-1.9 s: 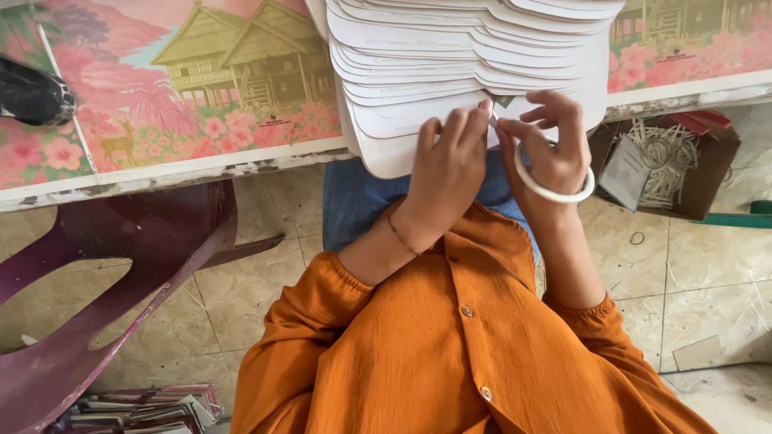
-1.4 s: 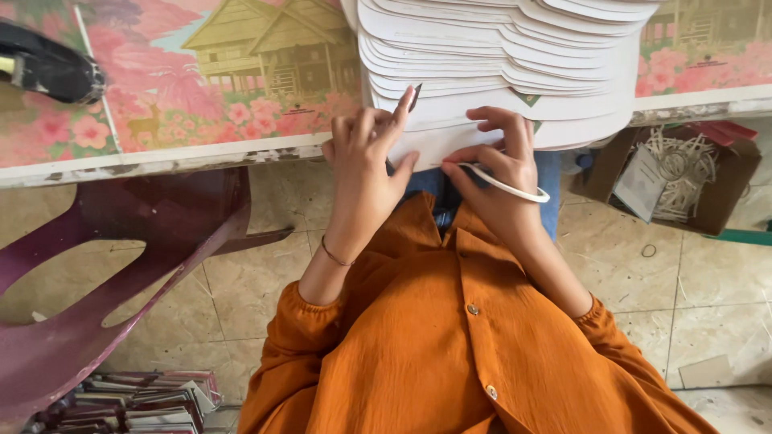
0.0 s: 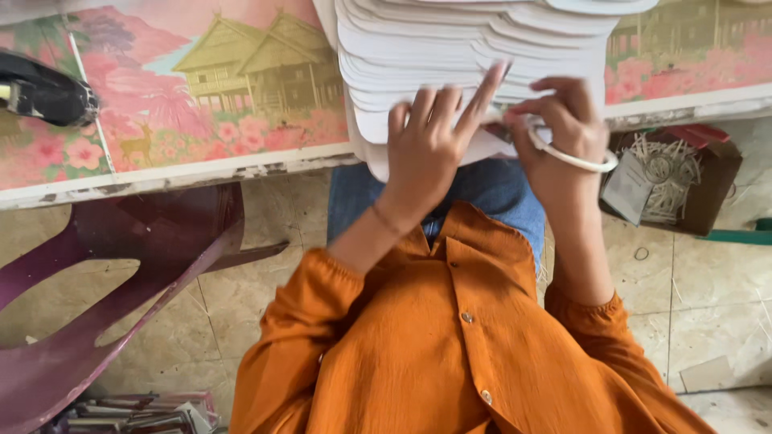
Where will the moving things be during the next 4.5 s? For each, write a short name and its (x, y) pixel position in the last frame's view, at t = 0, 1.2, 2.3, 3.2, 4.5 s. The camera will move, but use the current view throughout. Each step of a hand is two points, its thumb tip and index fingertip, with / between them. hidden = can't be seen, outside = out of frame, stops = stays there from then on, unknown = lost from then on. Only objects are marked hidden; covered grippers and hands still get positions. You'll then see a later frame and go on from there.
thin white tape roll: (573, 147) (474, 192) (588, 149) (521, 190) (622, 163)
small dark cutter blade: (505, 71) (389, 106) (522, 15) (435, 97) outside
stack of white die-cut paper sheets: (475, 60) (470, 75) (480, 42) (471, 74) (498, 17)
left hand: (448, 93)/(496, 65) (405, 175)/(383, 102) (453, 44)/(508, 17) (415, 142)/(429, 106) (542, 36)/(580, 1)
right hand: (515, 111)/(515, 113) (416, 168)/(424, 166) (539, 93)/(541, 96) (464, 156)/(470, 148) (561, 84)/(583, 93)

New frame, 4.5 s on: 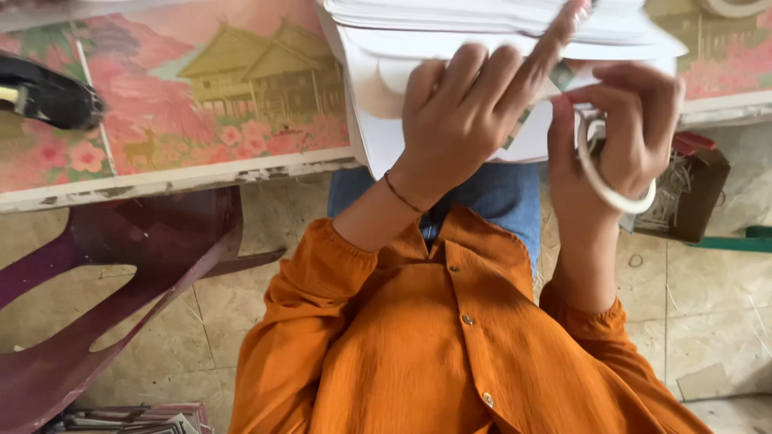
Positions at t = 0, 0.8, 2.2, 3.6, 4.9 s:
thin white tape roll: (615, 163) (542, 188) (511, 191) (555, 187) (562, 170)
small dark cutter blade: (587, 7) (489, 119) (395, 111) (488, 143) (420, 100)
stack of white die-cut paper sheets: (497, 27) (471, 78) stops
left hand: (538, 44)/(573, 12) (480, 139)/(491, 113) (409, 179)/(389, 106) (475, 165)/(487, 141) (427, 165)/(413, 94)
right hand: (557, 89)/(578, 98) (495, 144)/(500, 146) (449, 159)/(458, 150) (499, 146)/(506, 147) (503, 148)/(516, 146)

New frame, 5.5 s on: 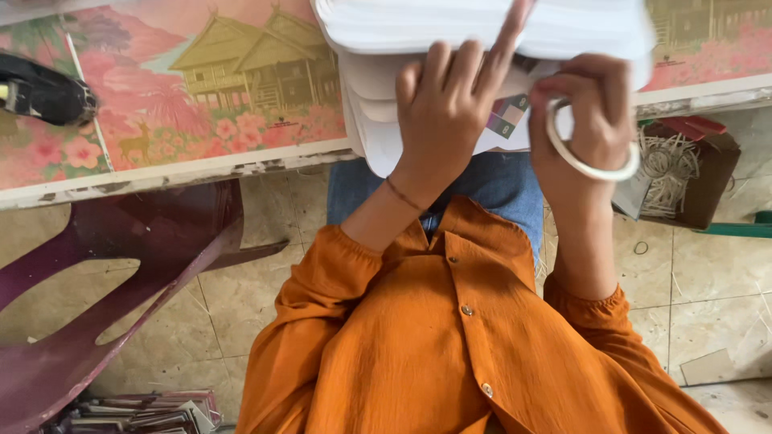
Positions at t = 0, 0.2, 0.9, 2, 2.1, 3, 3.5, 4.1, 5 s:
thin white tape roll: (592, 140) (569, 147) (539, 178) (583, 153) (606, 139) (560, 154) (550, 169) (474, 191) (586, 149)
small dark cutter blade: (461, 107) (475, 113) (464, 107) (512, 88) (511, 90) (501, 107) (495, 116) (387, 107) (511, 81)
stack of white die-cut paper sheets: (485, 27) (470, 64) (470, 64) (470, 64) (476, 59) (467, 66) stops
left hand: (468, 38)/(519, 6) (458, 116)/(483, 92) (434, 141)/(457, 122) (496, 153)/(508, 87) (470, 93)/(484, 49) (475, 147)/(483, 117) (489, 128)/(490, 116) (397, 169)/(380, 100) (481, 106)/(507, 70)
right hand: (544, 89)/(544, 84) (516, 109)/(517, 101) (485, 145)/(491, 136) (506, 124)/(529, 123) (514, 107)/(549, 105) (511, 115)/(515, 114) (499, 123)/(503, 126) (413, 166)/(420, 164) (513, 106)/(535, 113)

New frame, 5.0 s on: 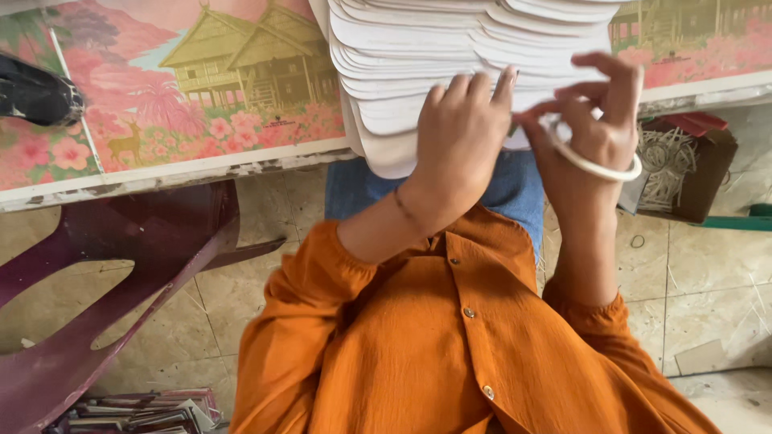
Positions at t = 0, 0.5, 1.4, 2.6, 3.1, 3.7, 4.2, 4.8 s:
thin white tape roll: (594, 149) (569, 156) (586, 143) (559, 192) (481, 185) (566, 158) (633, 148) (556, 154)
small dark cutter blade: (515, 78) (485, 116) (479, 110) (496, 110) (383, 108) (420, 100) (450, 103) (491, 107)
stack of white die-cut paper sheets: (470, 60) (470, 65) (470, 65) (470, 65) (470, 65) (470, 65) (501, 16) (469, 58)
left hand: (484, 104)/(511, 67) (449, 134)/(482, 106) (456, 128)/(478, 105) (488, 129)/(493, 110) (396, 167)/(377, 103) (417, 161)/(413, 94) (554, 11)/outside (476, 125)/(495, 102)
right hand: (518, 104)/(541, 112) (509, 123)/(510, 123) (529, 93)/(547, 66) (506, 139)/(514, 141) (423, 164)/(431, 163) (505, 132)/(519, 132) (572, 63)/(593, 78) (502, 112)/(510, 117)

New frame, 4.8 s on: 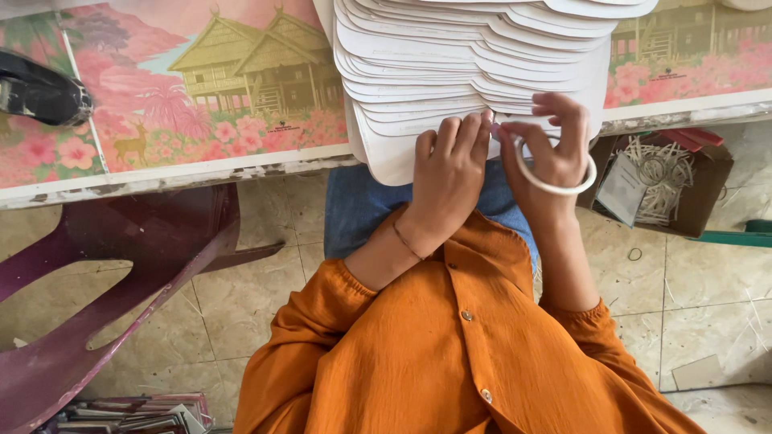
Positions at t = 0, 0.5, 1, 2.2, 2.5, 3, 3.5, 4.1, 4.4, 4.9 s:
thin white tape roll: (555, 165) (566, 153) (563, 164) (506, 194) (564, 171) (624, 163) (572, 164) (540, 189) (480, 191) (562, 171)
small dark cutter blade: (492, 118) (469, 121) (493, 119) (401, 113) (427, 114) (579, 4) (481, 127) (444, 97) (396, 110) (422, 114)
stack of white die-cut paper sheets: (472, 72) (472, 72) (472, 72) (472, 72) (472, 72) (490, 33) (473, 68) stops
left hand: (478, 135)/(496, 114) (444, 141)/(466, 124) (483, 140)/(490, 128) (410, 178)/(395, 109) (423, 169)/(422, 111) (520, 32)/outside (466, 147)/(480, 121) (419, 145)/(442, 106) (401, 173)/(391, 108) (422, 170)/(417, 110)
right hand: (503, 123)/(510, 129) (509, 110)/(521, 111) (512, 117)/(517, 121) (450, 162)/(455, 157) (501, 140)/(518, 141) (572, 76)/(584, 92) (518, 121)/(524, 111) (484, 153)/(490, 148) (421, 172)/(429, 171) (498, 143)/(519, 143)

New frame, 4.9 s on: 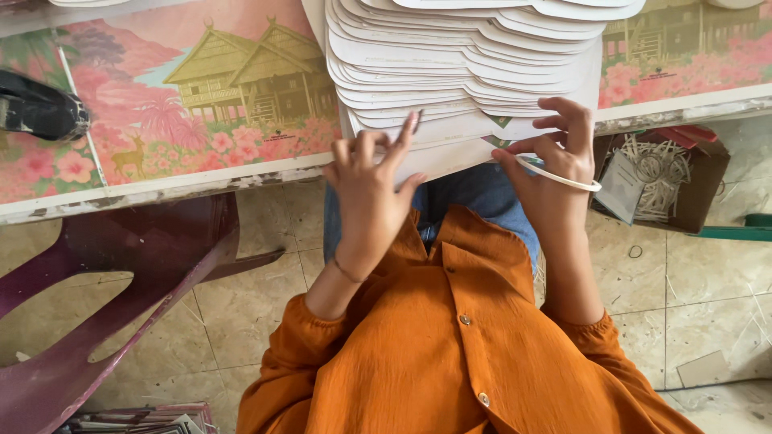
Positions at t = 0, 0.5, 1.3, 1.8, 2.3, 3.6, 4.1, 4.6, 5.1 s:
thin white tape roll: (557, 174) (616, 169) (553, 199) (475, 200) (557, 174) (552, 205) (474, 196) (553, 172) (579, 161)
small dark cutter blade: (417, 121) (584, 19) (489, 124) (386, 117) (433, 105) (487, 128) (387, 116) (459, 115) (531, 38)
stack of white die-cut paper sheets: (466, 72) (494, 33) (466, 73) (466, 73) (466, 73) (466, 73) (466, 73) (466, 73) (478, 42)
left hand: (418, 175)/(412, 117) (524, 50)/(577, 11) (477, 137)/(490, 127) (400, 182)/(380, 112) (431, 170)/(427, 101) (465, 145)/(486, 122) (405, 184)/(382, 111) (451, 168)/(455, 113) (485, 58)/(525, 34)
right hand: (493, 148)/(514, 147) (561, 98)/(573, 98) (502, 152)/(509, 152) (418, 180)/(426, 175) (498, 149)/(515, 147) (499, 162)/(505, 162) (421, 180)/(424, 177) (495, 149)/(512, 147) (536, 109)/(539, 107)

